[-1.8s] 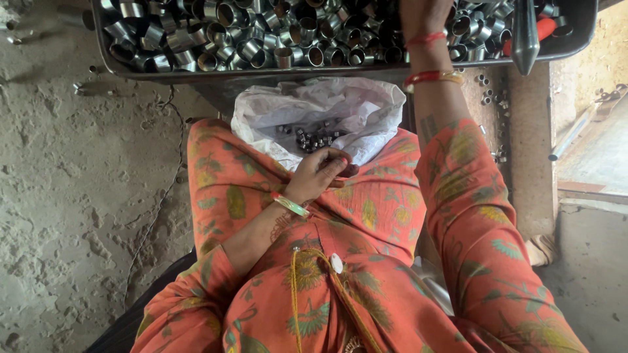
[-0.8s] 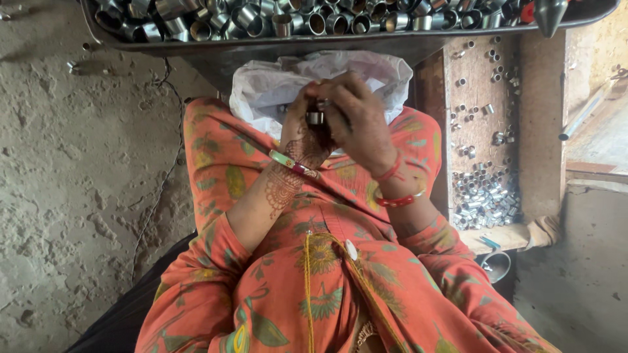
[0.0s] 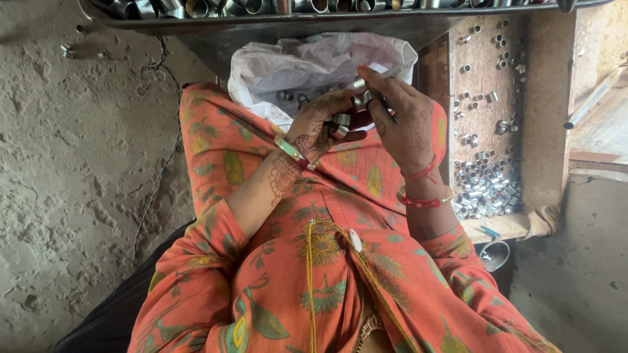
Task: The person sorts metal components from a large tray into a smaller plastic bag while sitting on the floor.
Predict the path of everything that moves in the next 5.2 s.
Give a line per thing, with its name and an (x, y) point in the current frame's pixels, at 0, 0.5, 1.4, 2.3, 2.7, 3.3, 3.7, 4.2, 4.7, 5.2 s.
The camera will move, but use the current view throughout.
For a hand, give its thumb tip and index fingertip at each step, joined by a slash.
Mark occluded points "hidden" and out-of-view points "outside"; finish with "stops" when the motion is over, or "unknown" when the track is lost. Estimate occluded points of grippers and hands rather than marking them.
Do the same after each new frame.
handful of steel rings: (350, 110) (330, 110) hidden hidden hidden hidden hidden hidden hidden hidden
handful of steel rings: hidden hidden hidden hidden hidden outside (310, 46) (342, 48) (350, 43) (340, 22)
left hand: (343, 98)/(356, 94) (322, 86)/(337, 79) (340, 97)/(344, 95) (326, 80)/(331, 85) (326, 66)/(332, 74) (305, 48)/(325, 45) (300, 40)/(320, 41) (319, 29)/(348, 34) (324, 30)/(343, 27) (321, 30)/(323, 12)
right hand: (373, 101)/(361, 71) (362, 113)/(345, 94) (368, 112)/(378, 106) outside outside outside (317, 32)/(310, 14) (369, 8)/(353, 1) (361, 33)/(363, 23) (358, 31)/(362, 21)

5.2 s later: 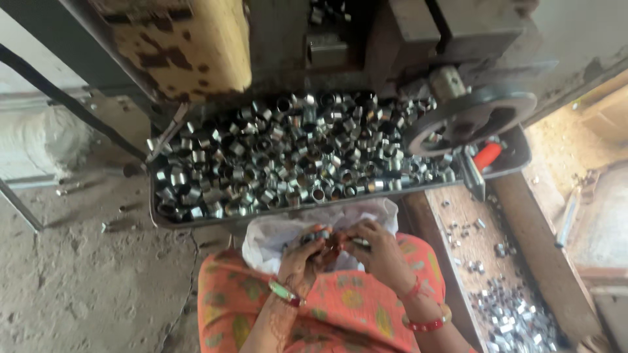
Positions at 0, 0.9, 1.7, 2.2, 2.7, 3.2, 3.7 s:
handful of steel rings: (332, 240) (310, 266) hidden hidden hidden hidden hidden
handful of steel rings: hidden hidden (321, 285) (317, 282) (316, 281) (322, 280) (313, 264)
left hand: (319, 246)/(318, 231) (297, 252)/(304, 245) (312, 261)/(334, 266) (306, 257)/(329, 263) (306, 255)/(331, 258) (306, 260)/(331, 256) (297, 248)/(307, 249)
right hand: (346, 249)/(347, 241) (361, 262)/(356, 258) (371, 236)/(373, 220) (369, 201)/(374, 168) (407, 153)/(401, 159) (332, 259)/(328, 239) (353, 206)/(380, 158)

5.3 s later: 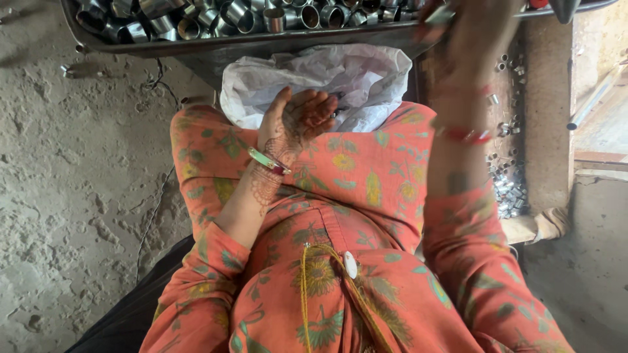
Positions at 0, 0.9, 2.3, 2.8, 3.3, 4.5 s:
handful of steel rings: hidden (313, 119) (299, 98) (307, 96) (315, 119) (325, 122)
handful of steel rings: hidden hidden outside outside (344, 88) hidden
left hand: (285, 89)/(312, 94) (299, 91)/(326, 99) (286, 72)/(313, 71) (289, 67)/(320, 65) (320, 92)/(331, 95) (309, 89)/(338, 98)

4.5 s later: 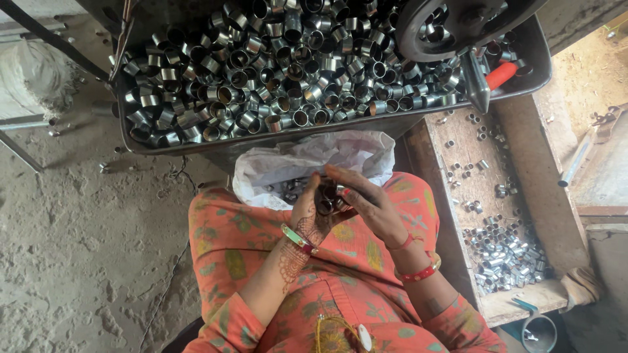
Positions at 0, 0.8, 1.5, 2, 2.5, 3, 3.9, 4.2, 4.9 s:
handful of steel rings: hidden hidden hidden (375, 64) (408, 66) (310, 187) (310, 199) (311, 199) (314, 205)
left hand: (314, 172)/(337, 177) (293, 173)/(296, 169) (286, 179)/(296, 173) (295, 201)/(306, 205) (308, 205)/(320, 209) (299, 168)/(319, 175) (298, 182)/(313, 182) (299, 181)/(317, 179) (304, 182)/(325, 192)
right hand: (345, 191)/(331, 172) (358, 111)/(380, 70) (349, 106)/(371, 56) (367, 82)/(376, 54) (417, 56)/(415, 48) (315, 193)/(312, 175) (328, 192)/(314, 172) (337, 184)/(326, 166) (321, 196)/(312, 176)

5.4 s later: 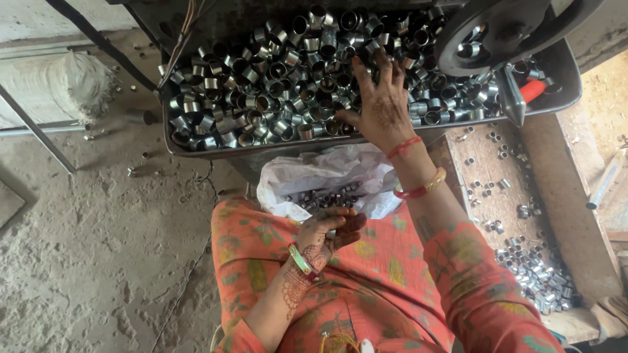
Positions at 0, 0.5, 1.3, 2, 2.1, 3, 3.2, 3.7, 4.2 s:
handful of steel rings: hidden (402, 71) (347, 205) (386, 209) (390, 209) hidden hidden hidden hidden
handful of steel rings: hidden hidden hidden hidden hidden (337, 220) (326, 216) (327, 200) (315, 214)
left hand: (340, 217)/(346, 213) (328, 204)/(340, 197) (327, 192)/(348, 189) (350, 198)/(353, 192) (345, 194)/(340, 187) (326, 204)/(343, 221) (316, 201)/(335, 217) (313, 188)/(333, 189) (307, 190)/(325, 194)
right hand: (343, 113)/(357, 62) (393, 66)/(404, 53) (372, 202)/(360, 186) (389, 212)/(375, 183) (394, 215)/(382, 181) (363, 106)/(360, 76) (357, 86)/(353, 77) (344, 194)/(337, 175) (324, 145)/(321, 128)

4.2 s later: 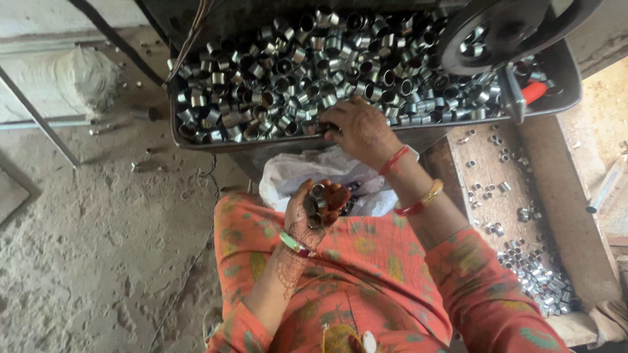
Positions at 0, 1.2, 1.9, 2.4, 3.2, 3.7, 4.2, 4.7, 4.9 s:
handful of steel rings: (316, 205) (333, 198) hidden hidden hidden hidden hidden hidden hidden
handful of steel rings: hidden hidden hidden (379, 101) (341, 189) (359, 202) (356, 211) (388, 186) (364, 199)
left hand: (309, 181)/(327, 186) (324, 174)/(350, 172) (350, 191)/(343, 172) (331, 191)/(345, 191) (312, 161)/(347, 159) (349, 185)/(370, 179) (338, 187)/(365, 187) (343, 183)/(332, 168) (343, 191)/(354, 193)
right hand: (326, 137)/(324, 120) (355, 190)/(346, 167) (354, 125)/(371, 90) (366, 116)/(380, 78) (349, 178)/(334, 158) (370, 194)/(362, 177) (380, 177)/(369, 176) (387, 180)/(384, 171) (368, 196)/(369, 181)

